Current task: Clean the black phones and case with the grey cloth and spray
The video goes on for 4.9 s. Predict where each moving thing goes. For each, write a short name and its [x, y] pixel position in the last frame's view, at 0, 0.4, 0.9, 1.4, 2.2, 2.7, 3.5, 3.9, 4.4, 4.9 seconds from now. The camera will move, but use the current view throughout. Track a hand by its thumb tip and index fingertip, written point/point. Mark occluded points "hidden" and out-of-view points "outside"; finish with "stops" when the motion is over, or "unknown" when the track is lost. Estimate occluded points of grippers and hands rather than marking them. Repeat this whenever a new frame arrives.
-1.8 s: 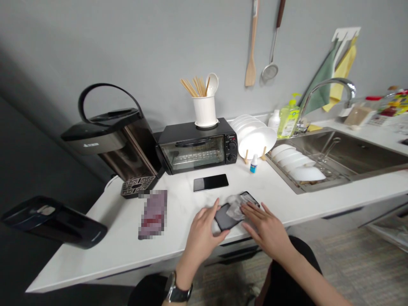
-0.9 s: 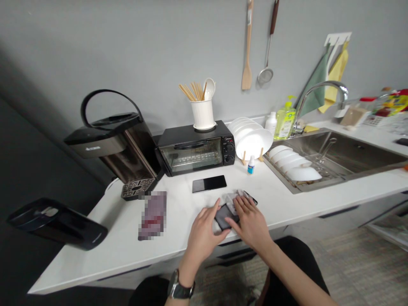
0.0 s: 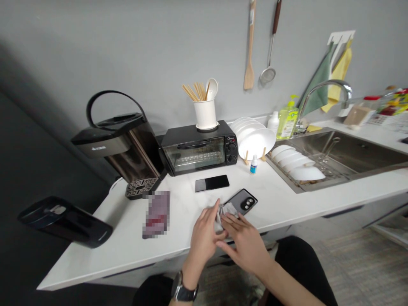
grey cleaning cloth: [226, 214] [232, 206] [234, 207] [226, 217] [267, 193] [262, 192] [248, 186] [244, 192] [249, 188] [227, 215]
black phone with white sticker: [212, 183] [212, 183] [212, 183] [212, 183] [213, 183] [217, 194] [226, 195] [227, 208] [229, 208] [233, 207]
left hand: [223, 229]/[220, 198] [226, 227]/[222, 198] [227, 225]/[221, 198] [226, 226]/[219, 199] [208, 190]/[205, 176] [214, 204]/[208, 189] [219, 206]/[218, 200] [218, 206]/[217, 205] [226, 227]/[215, 199] [215, 232]/[210, 198]
right hand: [218, 241]/[219, 220] [227, 224]/[230, 206] [230, 221]/[230, 207] [230, 227]/[228, 212] [268, 184]/[266, 189] [264, 186]/[261, 189] [253, 189]/[246, 182] [246, 194]/[240, 186] [250, 191]/[247, 185] [222, 240]/[212, 221]

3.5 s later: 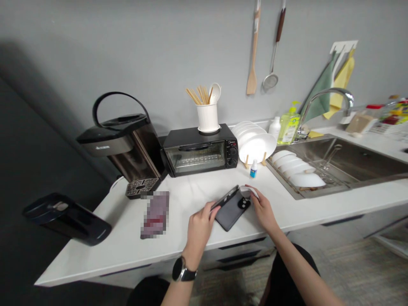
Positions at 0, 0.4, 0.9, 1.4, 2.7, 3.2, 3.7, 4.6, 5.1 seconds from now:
grey cleaning cloth: [247, 190] [244, 196] [248, 193] [225, 219] [219, 216] [234, 199] [228, 221] [237, 205] [220, 217]
black phone with white sticker: [225, 198] [226, 211] [228, 212] [231, 211] [234, 210] [229, 212] [231, 210] [229, 211] [231, 209]
left hand: [218, 209]/[217, 203] [216, 209]/[216, 208] [224, 231]/[214, 202] [213, 235]/[209, 201] [216, 234]/[214, 202] [223, 230]/[216, 201] [220, 232]/[214, 201] [224, 228]/[214, 200] [216, 233]/[212, 201]
right hand: [252, 193]/[246, 186] [245, 198]/[239, 190] [249, 196]/[246, 190] [219, 244]/[210, 224] [215, 235]/[214, 214] [234, 214]/[237, 196] [229, 245]/[226, 219] [238, 222]/[237, 201] [210, 254]/[211, 221]

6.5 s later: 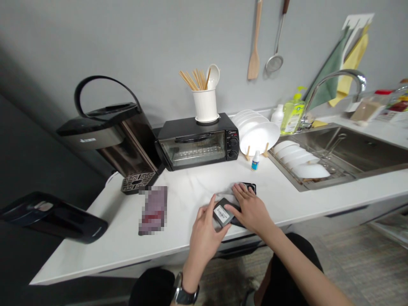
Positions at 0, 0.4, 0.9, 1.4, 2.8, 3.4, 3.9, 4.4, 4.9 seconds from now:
grey cleaning cloth: [233, 193] [226, 219] [230, 197] [244, 203] [226, 216] [224, 204] [245, 189] [228, 216] [230, 197]
black phone with white sticker: [229, 207] [234, 204] [227, 209] [230, 207] [235, 203] [236, 202] [230, 206] [235, 202] [227, 210]
right hand: [225, 207]/[230, 188] [223, 246]/[222, 215] [221, 217]/[226, 194] [236, 222]/[237, 199] [220, 245]/[222, 215] [209, 228]/[215, 204] [231, 205]/[238, 187] [219, 243]/[222, 213] [218, 214]/[225, 193]

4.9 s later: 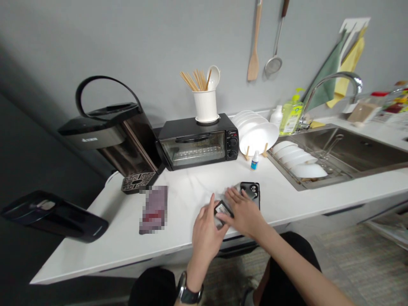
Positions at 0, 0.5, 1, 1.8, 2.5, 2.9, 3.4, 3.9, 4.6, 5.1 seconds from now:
grey cleaning cloth: [229, 196] [247, 200] [223, 212] [221, 204] [220, 203] [243, 187] [223, 214] [223, 213] [238, 190] [225, 207]
dark translucent phone case: [252, 198] [246, 191] [252, 203] stops
black phone with white sticker: [226, 209] [230, 206] [235, 202] [235, 201] [234, 202] [231, 205] [234, 202] [235, 202] [231, 206] [234, 202]
right hand: [218, 213]/[225, 193] [239, 214]/[239, 194] [213, 235]/[215, 209] [216, 227]/[213, 209] [215, 226]/[214, 207] [240, 201]/[239, 186] [229, 225]/[222, 208] [217, 232]/[214, 211] [231, 208]/[235, 189] [225, 220]/[227, 197]

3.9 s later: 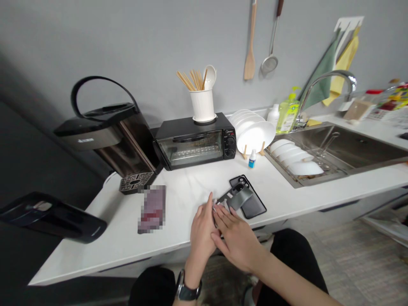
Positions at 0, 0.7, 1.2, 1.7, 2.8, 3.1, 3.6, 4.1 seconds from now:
grey cleaning cloth: [221, 211] [236, 189] [223, 205] [223, 206] [242, 188] [231, 196] [240, 191] [233, 200]
black phone with white sticker: [233, 200] [228, 204] [232, 200] [232, 200] [228, 204] [226, 207] stops
left hand: [213, 223]/[210, 193] [223, 219]/[211, 192] [221, 219]/[211, 192] [219, 220]/[211, 192] [218, 221]/[209, 194] [218, 218]/[216, 208] [219, 218]/[219, 217] [219, 218]/[221, 216]
right hand: [215, 230]/[212, 209] [229, 207]/[233, 188] [223, 218]/[225, 196] [225, 218]/[221, 200] [246, 190]/[240, 179] [234, 203]/[223, 192] [244, 192]/[238, 185] [237, 196]/[232, 194]

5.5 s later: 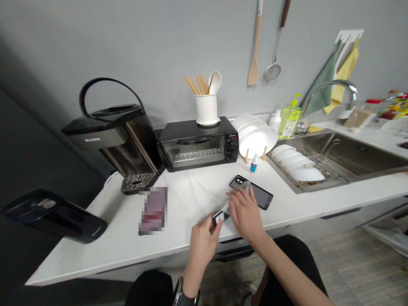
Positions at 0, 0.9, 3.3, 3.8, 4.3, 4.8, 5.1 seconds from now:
grey cleaning cloth: [228, 206] [231, 207] [227, 196] [219, 204] [210, 210] [209, 208] [188, 227]
black phone with white sticker: [225, 213] [226, 213] hidden hidden [215, 229] [215, 226] [223, 212]
right hand: [231, 204]/[224, 198] [235, 201]/[229, 198] [227, 193]/[222, 192] [223, 197]/[220, 199] [214, 206]/[211, 204] [212, 206]/[207, 201] [196, 225]/[192, 219]

